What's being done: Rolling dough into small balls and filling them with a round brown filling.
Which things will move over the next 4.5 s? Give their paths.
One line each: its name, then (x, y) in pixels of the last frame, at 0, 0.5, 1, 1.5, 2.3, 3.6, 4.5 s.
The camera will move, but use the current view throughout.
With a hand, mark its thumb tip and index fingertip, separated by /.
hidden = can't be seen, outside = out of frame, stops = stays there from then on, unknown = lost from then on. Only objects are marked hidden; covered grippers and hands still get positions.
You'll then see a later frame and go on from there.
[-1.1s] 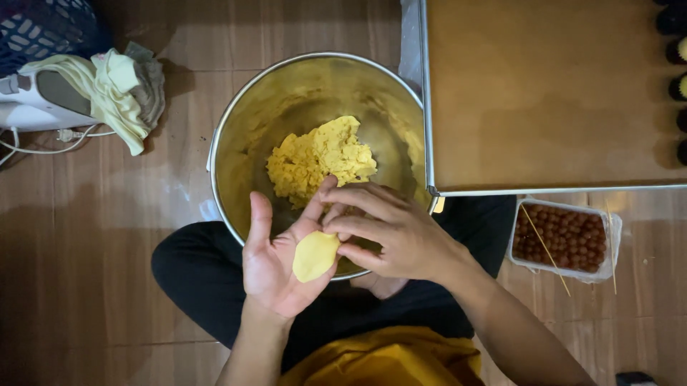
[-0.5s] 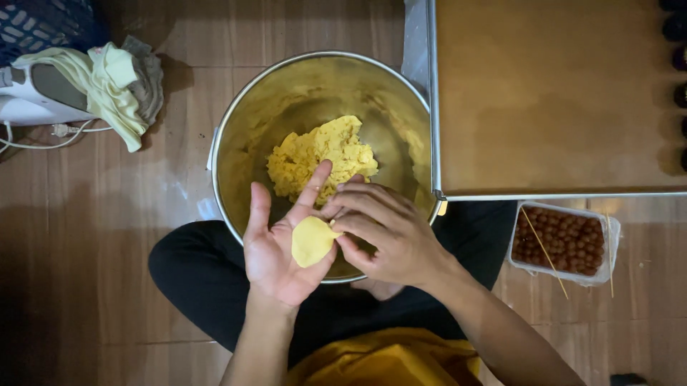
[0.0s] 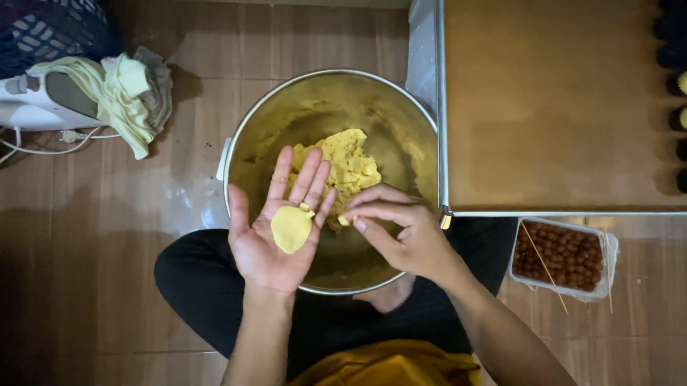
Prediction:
flattened yellow dough disc: (291, 228) (291, 230) (301, 243) (314, 248) (319, 245) (301, 232) (302, 230)
small pinch of yellow dough: (343, 220) (364, 214) (356, 229) (348, 222) (354, 231) hidden hidden
left hand: (228, 185)/(288, 147) (231, 188)/(285, 150) (215, 201)/(300, 153) (228, 205)/(323, 160) (251, 196)/(338, 163) (248, 184)/(304, 152) (258, 188)/(305, 165)
right hand: (358, 224)/(350, 212) (363, 220)/(358, 209) (361, 227)/(353, 217) (346, 248)/(338, 212) (354, 238)/(349, 222) (362, 220)/(354, 203) (367, 218)/(360, 203)

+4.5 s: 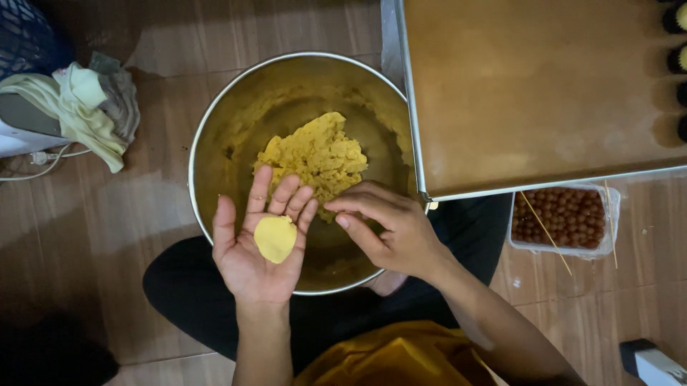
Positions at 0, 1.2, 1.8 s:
left hand: (221, 201)/(268, 169) (211, 202)/(263, 161) (243, 229)/(251, 158)
right hand: (340, 218)/(329, 204) (337, 216)/(326, 199) (307, 253)/(289, 214)

